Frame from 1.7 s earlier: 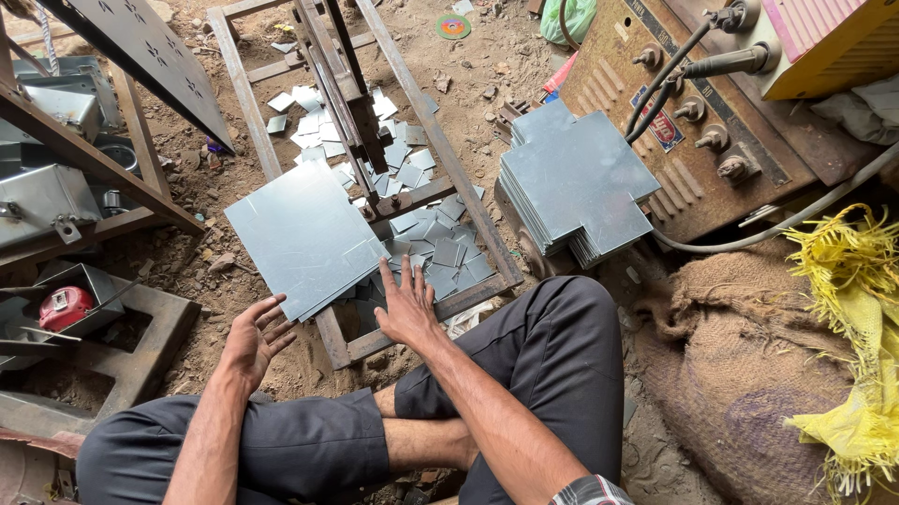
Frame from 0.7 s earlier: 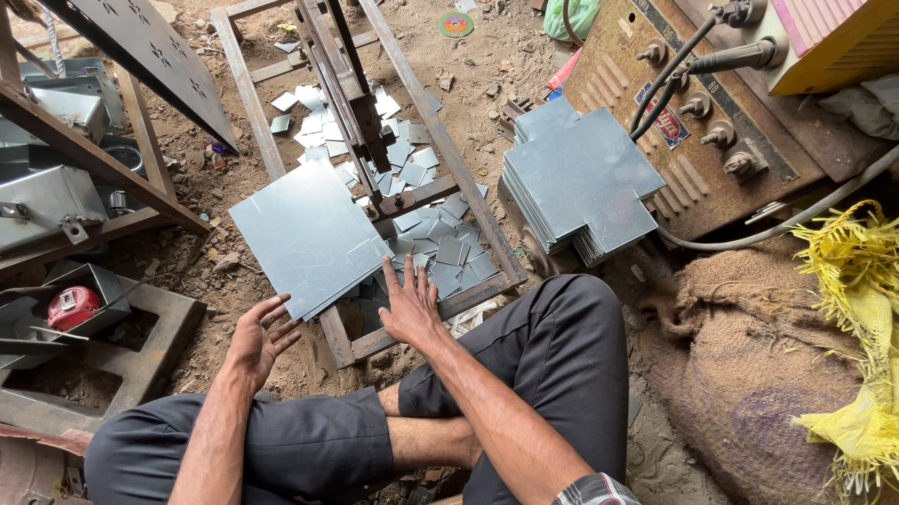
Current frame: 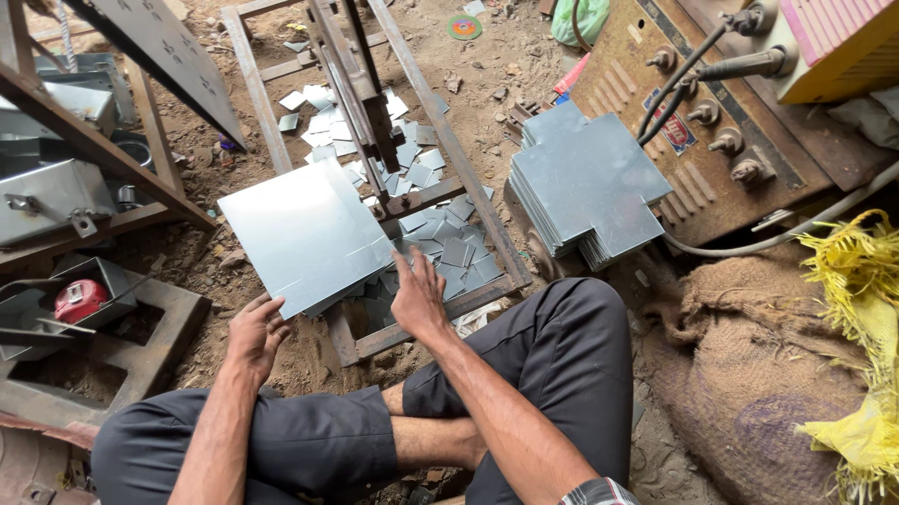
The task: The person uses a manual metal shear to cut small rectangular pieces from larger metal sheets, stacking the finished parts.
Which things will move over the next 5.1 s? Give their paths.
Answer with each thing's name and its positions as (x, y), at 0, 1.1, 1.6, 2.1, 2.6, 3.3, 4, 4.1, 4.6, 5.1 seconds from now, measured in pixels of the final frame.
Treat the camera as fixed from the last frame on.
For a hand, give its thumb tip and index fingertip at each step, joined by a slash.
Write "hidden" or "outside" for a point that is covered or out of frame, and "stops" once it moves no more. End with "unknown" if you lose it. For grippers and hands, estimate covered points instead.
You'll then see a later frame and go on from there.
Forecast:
rectangular galvanized metal sheet: (305, 237) (293, 231) (286, 217) (346, 214) (344, 181) (321, 137) (310, 130) (310, 131) (308, 124) (317, 138)
steel shear lever handle: (358, 34) (358, 34) outside outside outside outside outside outside outside outside
left hand: (280, 300)/(277, 291) (282, 283)/(282, 270) (274, 274)/(277, 257) (324, 277)/(331, 265) (330, 214)/(311, 224) (318, 171)/(314, 175) (311, 161)/(304, 167) (309, 161)/(306, 167) (308, 161)/(294, 169) (313, 167)/(306, 175)
right hand: (409, 291)/(399, 252) (446, 171)/(437, 165) outside outside outside outside outside outside outside outside

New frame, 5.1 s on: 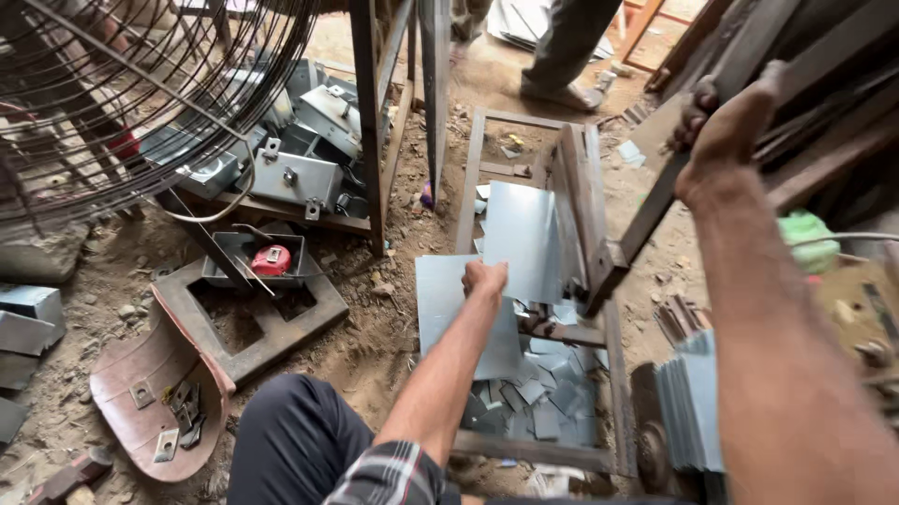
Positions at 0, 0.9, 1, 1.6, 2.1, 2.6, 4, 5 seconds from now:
rectangular galvanized metal sheet: (523, 241) (529, 237) (526, 240) (539, 308) (542, 398) (539, 408) (543, 450) (488, 385)
steel shear lever handle: (722, 95) (804, 85) (766, 73) (716, 116) (685, 207) stops
left hand: (506, 262)/(493, 263) (503, 266)/(491, 263) (500, 268)/(487, 265) (489, 325)/(485, 318) (481, 421)/(480, 420) (470, 401)/(486, 410) (491, 451)/(485, 409) (397, 378)/(423, 368)
right hand: (786, 60)/(719, 105) (844, 74)/(769, 130) (802, 45)/(752, 91) (793, 66)/(721, 89) (616, 417)/(590, 403) (595, 420)/(583, 412) (659, 406)/(629, 414) (603, 413)/(576, 422)

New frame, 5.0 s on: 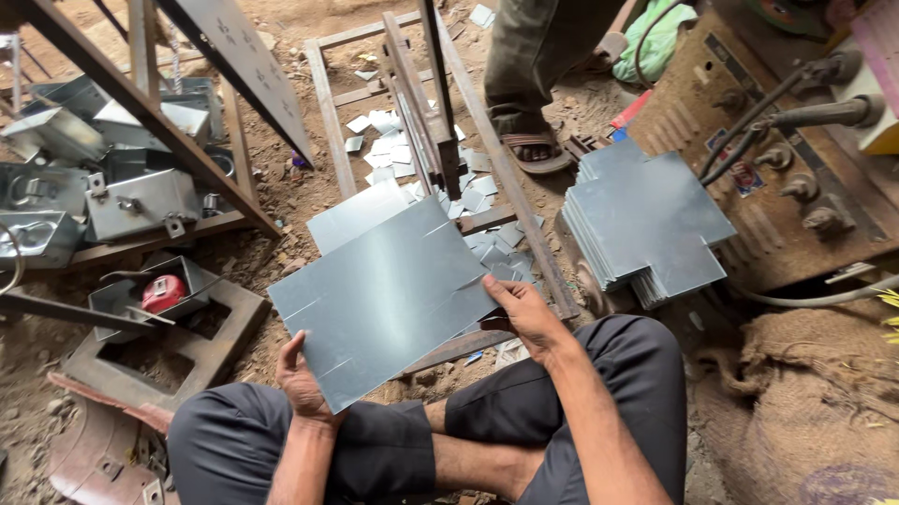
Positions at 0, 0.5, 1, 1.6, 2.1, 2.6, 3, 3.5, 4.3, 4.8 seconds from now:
left hand: (296, 333)/(323, 315) (317, 344)/(337, 322) (321, 344)/(345, 328) (321, 338)/(343, 314) (324, 336)/(346, 313) (325, 338)/(343, 319) (324, 339)/(343, 324) (326, 340)/(344, 323) (337, 347)/(360, 326) (327, 345)/(345, 322)
right hand: (489, 279)/(475, 297) (487, 280)/(477, 301) (483, 281)/(471, 298) (507, 272)/(460, 281) (466, 290)/(472, 298) (497, 268)/(476, 292) (494, 274)/(481, 298) (491, 268)/(478, 294) (493, 274)/(484, 295) (489, 276)/(482, 291)

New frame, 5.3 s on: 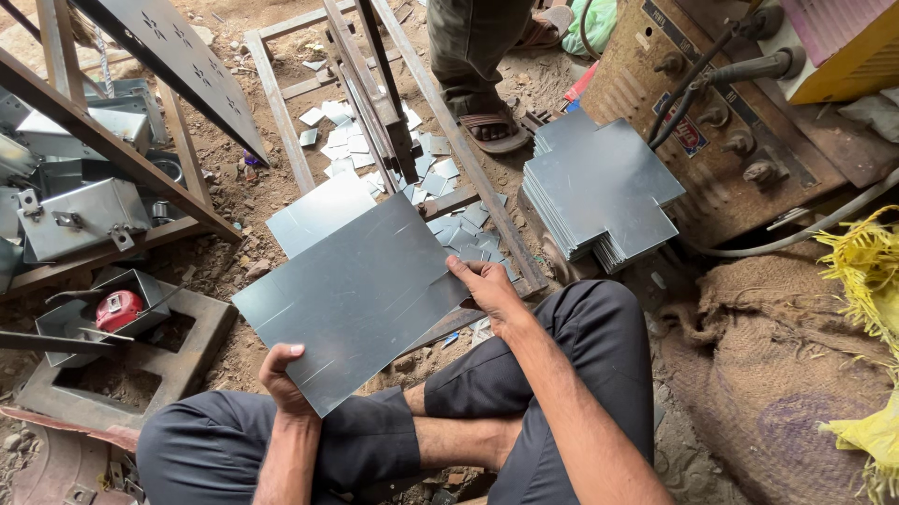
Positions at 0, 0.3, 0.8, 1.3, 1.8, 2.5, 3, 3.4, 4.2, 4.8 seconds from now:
left hand: (297, 347)/(317, 330) (299, 350)/(320, 328) (312, 352)/(338, 332) (307, 347)/(329, 327) (295, 343)/(313, 319) (290, 345)/(308, 317) (293, 347)/(313, 324) (299, 349)/(317, 334) (314, 346)/(331, 326) (325, 355)/(334, 319)

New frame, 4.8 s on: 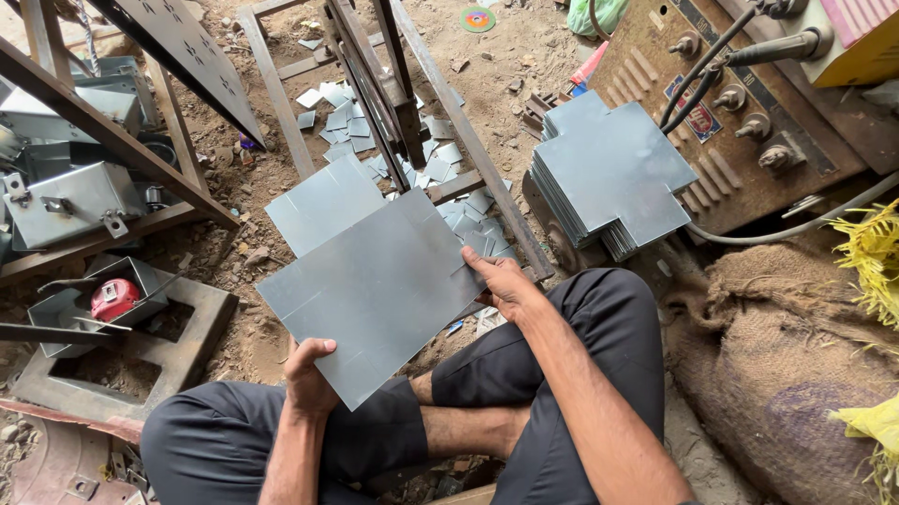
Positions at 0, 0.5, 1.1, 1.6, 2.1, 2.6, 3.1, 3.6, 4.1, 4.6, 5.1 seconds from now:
rectangular galvanized metal sheet: (372, 295) (371, 298) (371, 288) (361, 286) (363, 282) (360, 282) (374, 274) (381, 274) stops
left hand: (328, 346)/(336, 308) (330, 351)/(338, 315) (313, 338)/(329, 313) (301, 336)/(311, 311) (303, 336)/(315, 312) (300, 335)/(314, 313) (310, 319)/(325, 310) (334, 305)/(332, 292) (344, 307)/(328, 298) (355, 315)/(344, 310) (346, 311)/(340, 302)
right hand: (467, 251)/(461, 268) (464, 254)/(459, 267) (474, 245)/(462, 260) (466, 246)/(448, 251) (471, 243)/(451, 248) (471, 246)/(454, 253) (484, 238)/(469, 246) (487, 239)/(472, 250) (485, 241)/(471, 252) stops

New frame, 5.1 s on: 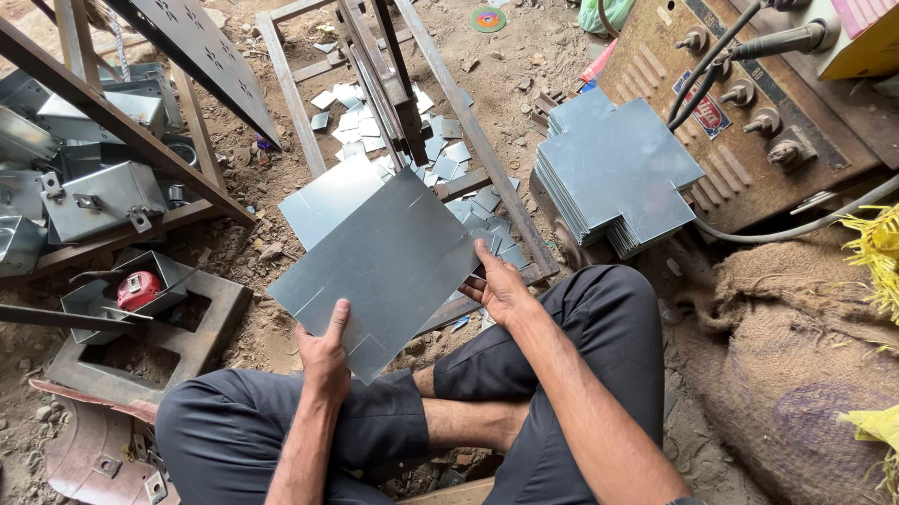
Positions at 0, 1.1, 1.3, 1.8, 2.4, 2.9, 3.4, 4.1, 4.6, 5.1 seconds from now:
rectangular galvanized metal sheet: (379, 275) (395, 247) (395, 248) (397, 249) (397, 248) (395, 248) (380, 243) (390, 239) (381, 232) (372, 232)
steel shear lever handle: (391, 39) (391, 39) (391, 39) (391, 39) (391, 39) (391, 39) (391, 39) outside outside outside
right hand: (479, 241)/(466, 254) (490, 232)/(471, 238) (490, 233)/(472, 237) (489, 233)/(475, 237) (477, 252)/(484, 243) (478, 253)/(490, 247) (532, 134)/(519, 114) outside outside outside

